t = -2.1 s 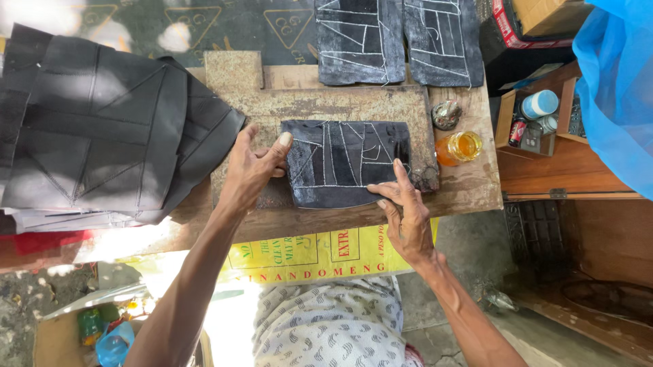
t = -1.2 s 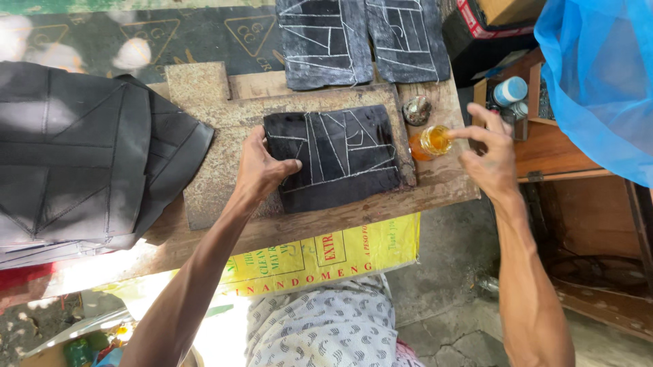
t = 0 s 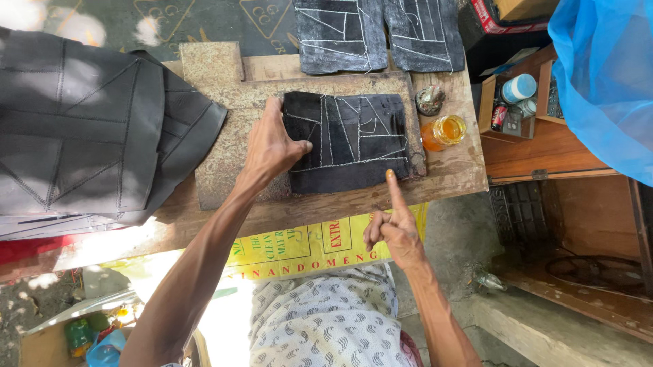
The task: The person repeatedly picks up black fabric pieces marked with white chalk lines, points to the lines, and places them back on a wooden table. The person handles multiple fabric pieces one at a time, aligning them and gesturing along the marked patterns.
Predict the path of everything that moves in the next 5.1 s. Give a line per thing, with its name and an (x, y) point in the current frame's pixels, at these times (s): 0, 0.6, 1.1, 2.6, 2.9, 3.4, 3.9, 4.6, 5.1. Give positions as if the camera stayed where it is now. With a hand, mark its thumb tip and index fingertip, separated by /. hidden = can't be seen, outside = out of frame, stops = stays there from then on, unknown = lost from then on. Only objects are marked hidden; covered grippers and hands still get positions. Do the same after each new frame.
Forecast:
left hand: (310, 146)/(285, 108) (307, 147)/(281, 110) (308, 146)/(283, 110) (305, 145)/(280, 114) (305, 147)/(282, 114) (311, 143)/(287, 113) (312, 146)/(284, 117) (310, 151)/(278, 102) (311, 145)/(321, 109)
right hand: (379, 230)/(391, 173) (386, 211)/(400, 160) (346, 231)/(345, 175) (384, 226)/(380, 173) (382, 220)/(367, 171) (476, 148)/(453, 132) (394, 216)/(398, 164) (314, 239)/(305, 178) (404, 208)/(402, 156)

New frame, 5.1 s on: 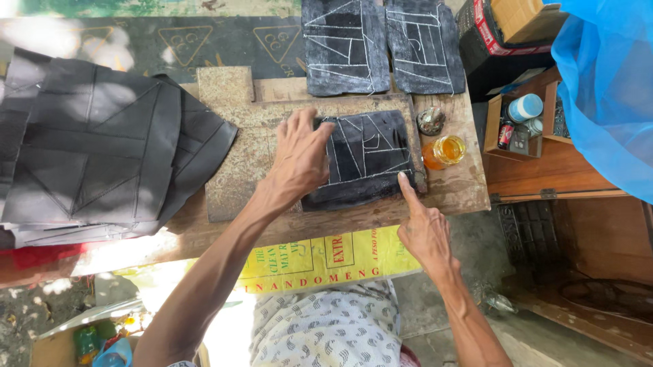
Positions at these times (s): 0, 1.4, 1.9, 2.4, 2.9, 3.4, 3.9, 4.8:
black patchwork fabric piece with white lines: (357, 160) (255, 49) (261, 43) (264, 37) (266, 42) (263, 38) stops
black fabric piece with white ladder lines: (424, 46) (424, 46) (424, 46) (428, 36) (427, 39) (428, 34) stops
left hand: (320, 157)/(330, 123) (241, 53)/(218, 29) (216, 45)/(204, 47) (232, 54)/(210, 70) (227, 63)/(210, 69) (227, 63)/(212, 73) stops
right hand: (410, 221)/(408, 169) (432, 213)/(478, 183) (418, 105)/(419, 60) (417, 99)/(396, 59) (420, 102)/(400, 60) (421, 100)/(400, 61) (422, 102)/(403, 63) (420, 107)/(400, 68)

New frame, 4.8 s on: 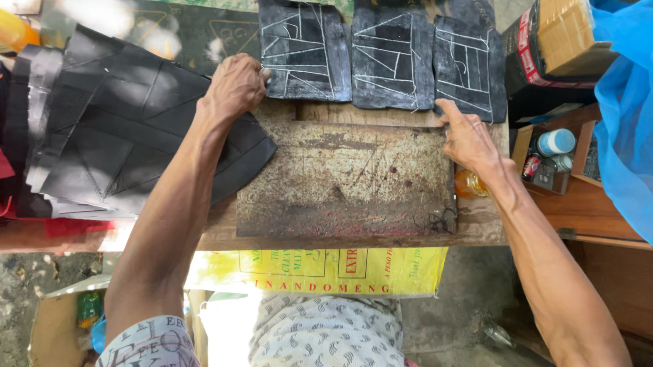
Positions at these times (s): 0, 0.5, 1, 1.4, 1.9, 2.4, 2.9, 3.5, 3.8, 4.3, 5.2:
black tapered patchwork fabric piece: (135, 128) (135, 128) (141, 141) (141, 138) (134, 142) (366, 196) (369, 198) (405, 180) stops
left hand: (271, 72)/(254, 86) (10, 35)/(60, 67) (153, 156)/(112, 148) (162, 160)/(117, 152) (148, 137)/(108, 133) (328, 297)/(307, 258) (365, 216)/(354, 170) (385, 205)/(400, 160) (383, 212)/(401, 157) (384, 212)/(404, 157) (380, 208)/(398, 158)
right hand: (454, 144)/(440, 102) (418, 167)/(418, 127) (331, 232)/(336, 193) (379, 239)/(398, 201) (384, 237)/(401, 200) (479, 232)/(478, 198) (443, 237)/(494, 206) (505, 204)/(490, 180) (516, 223)/(500, 198) (431, 287)/(452, 236) (429, 273)/(450, 224)

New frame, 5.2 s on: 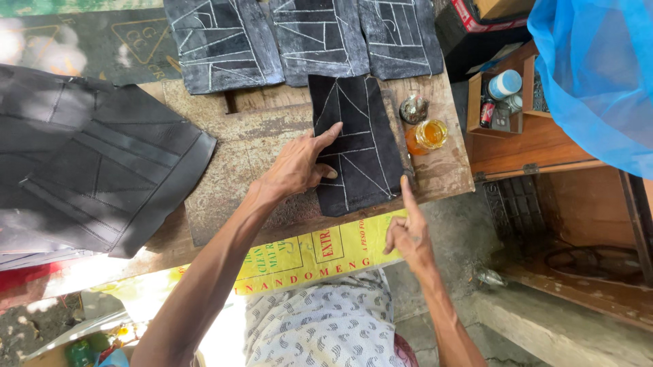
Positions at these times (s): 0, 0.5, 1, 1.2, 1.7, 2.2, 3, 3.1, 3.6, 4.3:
black tapered patchwork fabric piece: (355, 145) (355, 146) (351, 141) (349, 144) (349, 143) (345, 142) (319, 173) (316, 164) (334, 169) (335, 160)
left hand: (331, 178)/(337, 124) (330, 177)/(335, 123) (328, 175)/(330, 121) (327, 172)/(327, 118) (326, 173)/(328, 118) (324, 175)/(325, 119) (287, 187)/(243, 139) (286, 187)/(246, 139) (300, 181)/(286, 133) (296, 177)/(280, 130)
right hand: (392, 229)/(403, 177) (362, 237)/(355, 185) (395, 234)/(390, 188) (370, 249)/(358, 203) (343, 255)/(326, 200) (401, 235)/(392, 189) (459, 151)/(442, 124) (458, 156)/(442, 127) (430, 204)/(428, 170) (372, 233)/(384, 179)

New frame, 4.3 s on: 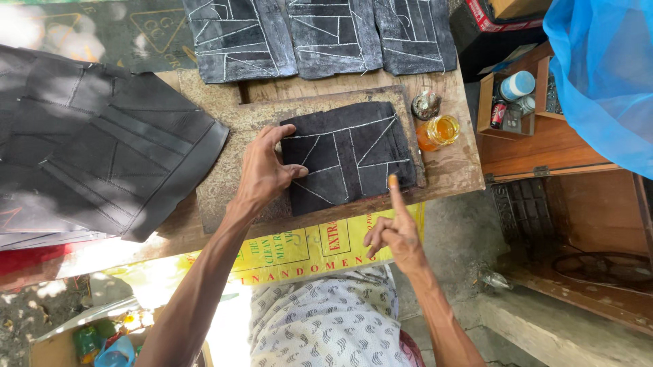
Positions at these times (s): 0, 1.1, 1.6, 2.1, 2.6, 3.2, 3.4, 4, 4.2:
left hand: (307, 173)/(292, 126) (304, 168)/(294, 128) (303, 168)/(293, 126) (303, 167)/(294, 127) (302, 169)/(293, 128) (302, 170)/(294, 130) (301, 171)/(293, 131) (330, 149)/(332, 105) (320, 135)/(333, 108)
right hand: (380, 232)/(394, 179) (310, 259)/(302, 198) (386, 230)/(390, 185) (397, 220)/(390, 171) (393, 221)/(391, 172) (317, 259)/(301, 202) (324, 261)/(303, 212) (377, 236)/(356, 201) (442, 167)/(430, 161)

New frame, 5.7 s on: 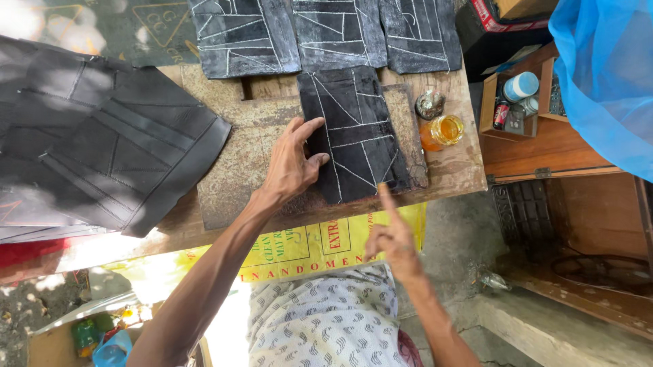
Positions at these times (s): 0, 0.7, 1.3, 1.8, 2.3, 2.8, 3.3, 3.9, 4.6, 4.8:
black tapered patchwork fabric piece: (351, 135) (349, 135) (349, 135) (348, 134) (329, 149) (337, 155) (342, 145) (330, 151) (351, 152) (355, 152)
left hand: (326, 158)/(319, 118) (325, 161)/(318, 121) (325, 161)/(319, 121) (325, 163)/(316, 122) (342, 247)/(331, 202) (273, 144)/(262, 127) (289, 156)/(271, 139) (275, 154)/(267, 127) (298, 154)/(292, 122) (302, 152)/(293, 119)
right hand: (371, 244)/(374, 187) (363, 232)/(373, 180) (352, 234)/(328, 202) (409, 227)/(395, 174) (462, 191)/(468, 149) (341, 221)/(348, 167) (344, 197)/(369, 151) (466, 161)/(443, 136) (495, 177)/(501, 157) (410, 228)/(418, 174)

